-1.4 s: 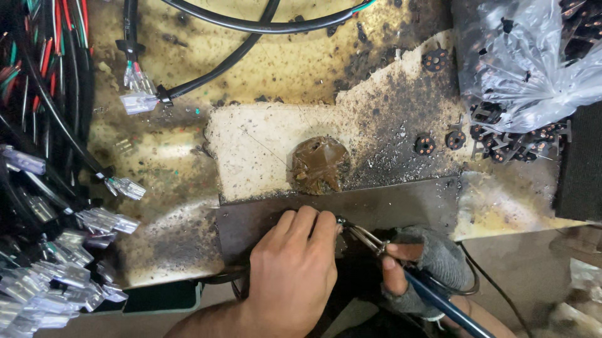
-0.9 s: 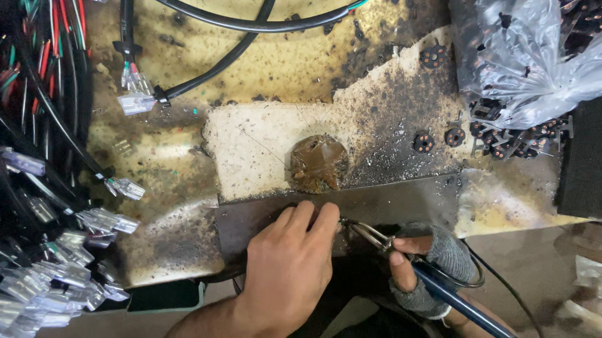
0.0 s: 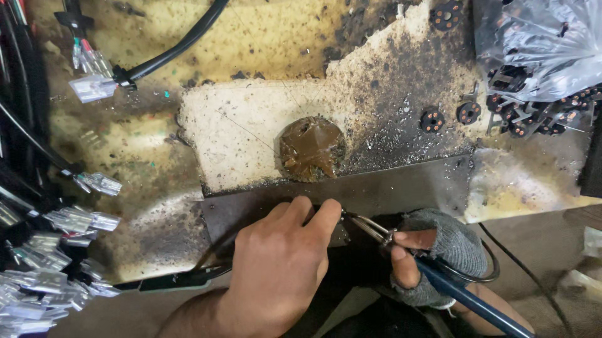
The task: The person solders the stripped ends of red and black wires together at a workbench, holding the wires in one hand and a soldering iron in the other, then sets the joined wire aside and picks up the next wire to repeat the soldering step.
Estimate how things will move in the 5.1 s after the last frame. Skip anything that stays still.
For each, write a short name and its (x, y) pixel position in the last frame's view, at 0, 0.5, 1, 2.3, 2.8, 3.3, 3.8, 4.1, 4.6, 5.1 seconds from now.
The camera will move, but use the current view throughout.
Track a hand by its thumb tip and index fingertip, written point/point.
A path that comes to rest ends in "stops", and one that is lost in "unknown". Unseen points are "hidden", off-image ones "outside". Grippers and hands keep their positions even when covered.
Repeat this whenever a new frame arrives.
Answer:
blue-handled soldering iron: (431, 272) (425, 275) (420, 269) (468, 170) (478, 170) (520, 155) (560, 141) (468, 180) (496, 202) (464, 205)
black cable with red and green wires: (218, 269) (220, 271) (220, 271) (325, 207) (327, 207) (329, 210) (334, 204) (335, 203) (337, 203) (327, 203)
bunch of small black round connectors: (536, 115) (536, 115) (536, 115) (584, 107) (599, 109) outside (571, 95) (437, 124) stops
left hand: (316, 240)/(327, 219) (316, 243)/(325, 224) (317, 234)/(326, 220) (329, 218)/(318, 212) (329, 220)/(318, 211) (332, 220)/(322, 214) (333, 215)/(326, 205) (334, 214)/(327, 203) (338, 212)/(324, 209) (343, 212)/(326, 210)
right hand: (395, 246)/(404, 248) (406, 241)/(411, 243) (401, 264)/(413, 232) (443, 135)/(477, 116) (432, 158)/(497, 129) outside (563, 88)/outside (477, 140)/(487, 141) (490, 172)/(509, 173) (479, 180)/(476, 174)

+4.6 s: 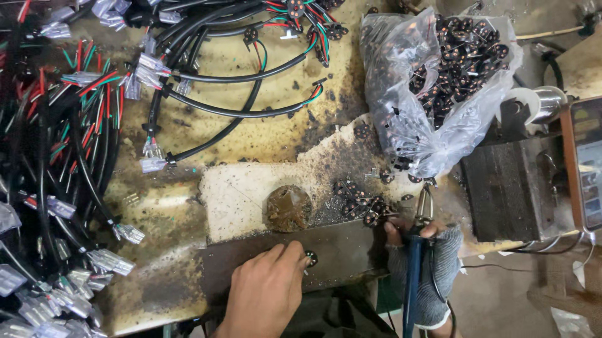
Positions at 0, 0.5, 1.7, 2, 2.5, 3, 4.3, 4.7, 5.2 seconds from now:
blue-handled soldering iron: (415, 253) (394, 257) (543, 258) (401, 258) (369, 290) (373, 256) (353, 266) (366, 262) (374, 265)
black cable with red and green wires: (304, 261) (297, 261) (298, 262) (296, 262) (294, 262) (298, 257) (222, 93) stops
black cable with red and green wires: hidden hidden hidden hidden hidden hidden (73, 162) (96, 179) (318, 276)
small black round connector: hidden hidden hidden hidden hidden (338, 187) (316, 249) stops
left hand: (304, 262)/(294, 260) (308, 262)/(295, 261) (308, 261)/(296, 262) (307, 261)/(295, 262) (303, 263)/(291, 263) (305, 257)/(297, 254) (127, 193)/(93, 180) (120, 224)/(92, 201) (310, 296)/(300, 290)
right hand: (405, 231)/(419, 232) (399, 236)/(399, 234) (468, 214)/(520, 221) (378, 238)/(401, 229) (368, 258)/(363, 247) (339, 251)/(365, 229) (318, 256)/(347, 239) (343, 255)/(359, 236) (339, 258)/(371, 239)

